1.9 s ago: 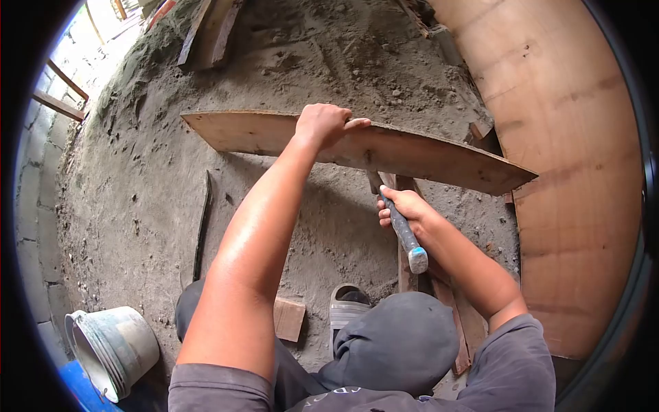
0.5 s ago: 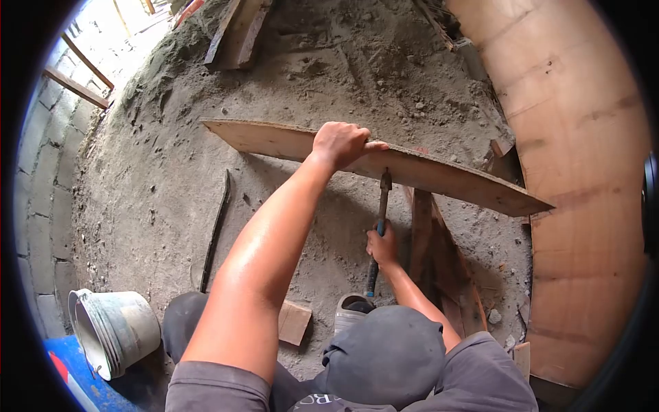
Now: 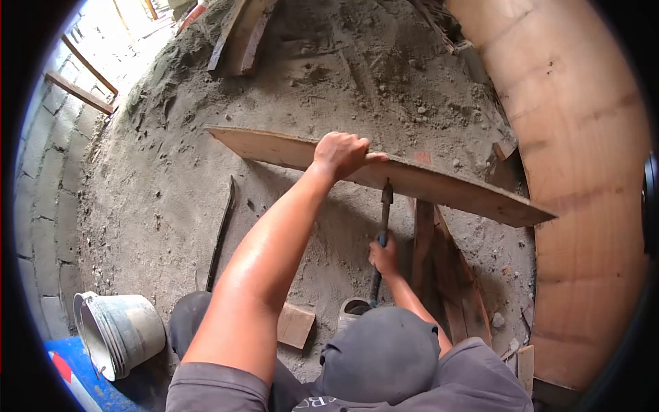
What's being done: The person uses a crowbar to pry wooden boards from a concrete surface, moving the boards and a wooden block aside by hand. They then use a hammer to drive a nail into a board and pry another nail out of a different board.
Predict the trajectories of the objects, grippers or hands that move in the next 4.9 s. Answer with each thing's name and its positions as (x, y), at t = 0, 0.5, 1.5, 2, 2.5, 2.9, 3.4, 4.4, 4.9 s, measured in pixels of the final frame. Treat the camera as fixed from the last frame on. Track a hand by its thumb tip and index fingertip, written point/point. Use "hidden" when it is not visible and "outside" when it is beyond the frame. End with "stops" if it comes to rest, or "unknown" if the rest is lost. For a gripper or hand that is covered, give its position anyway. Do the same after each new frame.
plywood board: (381, 172) (379, 170) (382, 177) (382, 174) (358, 167) stops
claw hammer with blue and black grip: (383, 235) (385, 237) (419, 251) (453, 283) (410, 276) (335, 275) (301, 274) (315, 269) (316, 265)
small nail: (388, 180) (388, 180) (394, 187) (424, 219) (372, 234) (264, 270) hidden hidden hidden
left hand: (385, 153)/(355, 149) (386, 145)/(357, 143) (394, 145)/(366, 143) (382, 131)/(359, 132) (357, 231)/(371, 221) (265, 271)/(258, 271) (74, 314)/(71, 310) (72, 318)/(73, 319) (123, 281)/(121, 281)
right hand: (373, 238)/(378, 234) (373, 239)/(379, 234) (406, 247)/(409, 246) (443, 291)/(443, 279) (404, 286)/(402, 273) (335, 289)/(333, 278) (298, 285)/(299, 270) (315, 277)/(309, 263) (321, 270)/(316, 256)

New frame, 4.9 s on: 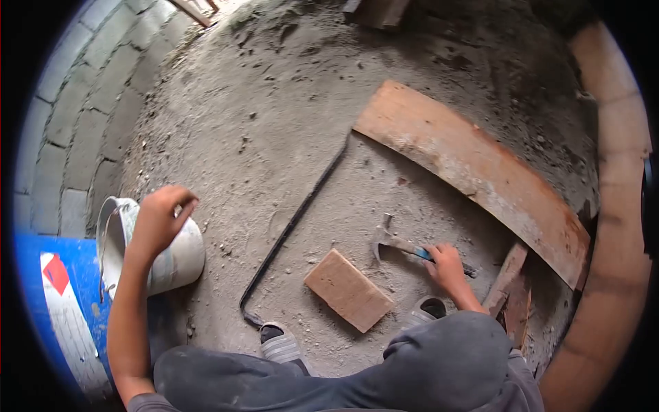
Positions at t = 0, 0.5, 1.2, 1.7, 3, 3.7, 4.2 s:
plywood board: (482, 170) (476, 165) (517, 151) hidden hidden hidden hidden
left hand: (192, 203)/(189, 202) (239, 236)/(235, 233) (79, 189)/(92, 188) unknown
right hand: (428, 260)/(430, 244) (506, 214)/(495, 210) (573, 200)/(562, 194) unknown

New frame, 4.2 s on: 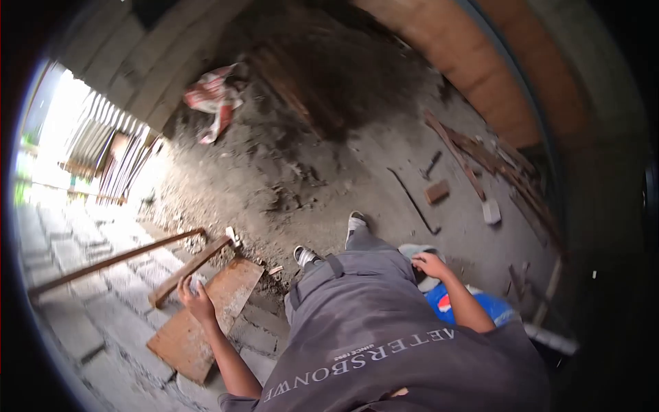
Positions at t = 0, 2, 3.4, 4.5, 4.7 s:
left hand: (196, 281)/(188, 277) (426, 104)/(422, 106) (487, 78)/(486, 77) (502, 110)/(497, 112) (503, 103)/(498, 104)
right hand: (414, 260)/(413, 258) (506, 187)/(502, 190) (505, 166)/(502, 168) (536, 201)/(533, 203) (539, 193)/(536, 194)

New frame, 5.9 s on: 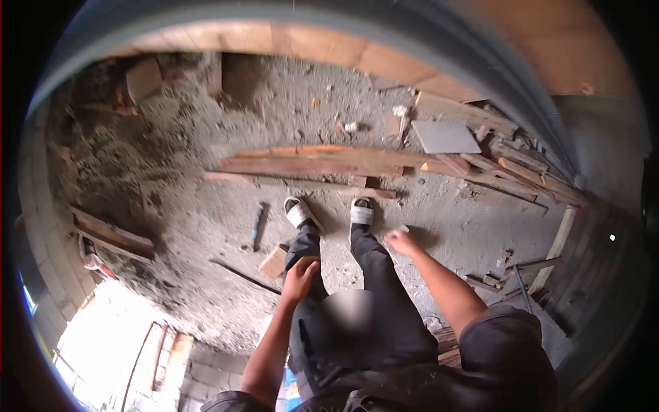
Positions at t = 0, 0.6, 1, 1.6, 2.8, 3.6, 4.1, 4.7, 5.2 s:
small wooden block: (357, 181) (362, 182) (355, 174) (331, 95) (331, 95) hidden hidden hidden hidden
long narrow wooden plank: (299, 185) (299, 185) (299, 185) (288, 179) (267, 140) stops
left hand: (316, 261)/(316, 257) (353, 239)/(349, 237) (358, 237)/(353, 237) (355, 249)/(353, 246) (271, 338)/(270, 333) unknown
right hand: (384, 236)/(389, 236) (345, 178)/(365, 181) (342, 173)/(364, 173) (312, 191)/(313, 179) (336, 306)/(334, 297) (196, 281)/(200, 272) (94, 269)/(97, 264) (109, 293)/(111, 286) (123, 261)/(121, 250)

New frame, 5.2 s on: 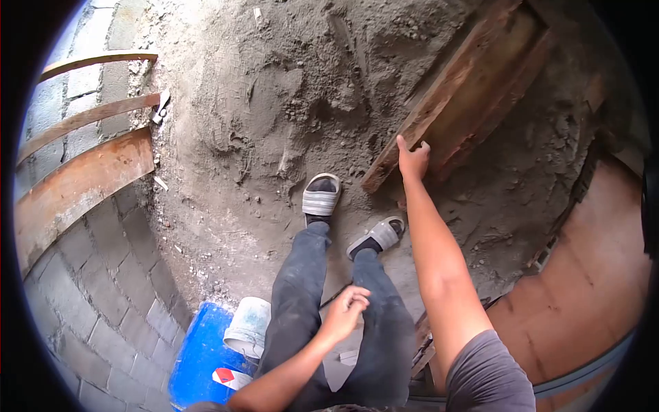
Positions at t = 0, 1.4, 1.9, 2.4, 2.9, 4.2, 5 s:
black crowbar: (322, 311) (322, 311) (322, 311) (323, 302) (334, 312) (343, 324) (354, 311)
wood-framed formwork panel: (468, 93) (429, 225) (408, 216) stops
left hand: (362, 299)/(368, 292) (352, 349)/(349, 346) (348, 349)/(343, 348) (357, 340)/(349, 341) (346, 341)/(341, 341) (360, 335)/(354, 338) (383, 366)/(378, 361)
right hand: (398, 134)/(424, 139) (416, 303)/(428, 298) (347, 315)/(357, 315) (337, 298)/(340, 301) (347, 315)/(348, 316) (311, 375)/(305, 375) (324, 350)/(314, 349)

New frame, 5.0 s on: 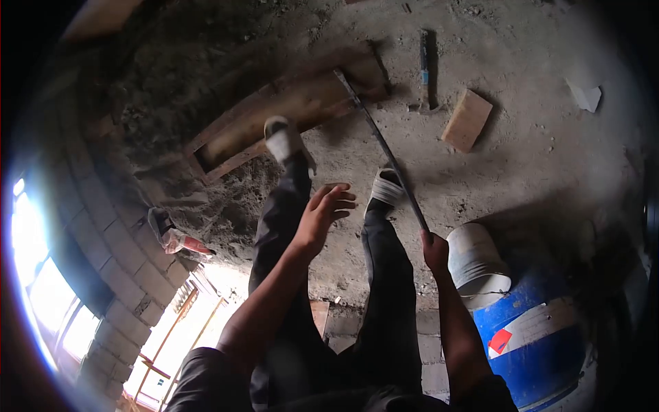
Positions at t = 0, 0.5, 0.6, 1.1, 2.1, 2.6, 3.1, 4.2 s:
black crowbar: (389, 154) (382, 159) (383, 156) (367, 158) (398, 164) (388, 152) (392, 153) (397, 151)
left hand: (334, 187)/(347, 185) (361, 182)/(371, 187) (357, 181)/(367, 188) (362, 180)/(371, 190) (367, 196)/(373, 202) (372, 205)/(377, 214) (387, 207)/(389, 215) (387, 204)/(388, 215)
right hand: (422, 229)/(426, 240) (407, 238)/(411, 251) (409, 235)/(414, 244) (386, 241)/(390, 256) (427, 239)/(430, 253) (413, 228)/(415, 237) (419, 227)/(421, 236) (424, 230)/(429, 241)

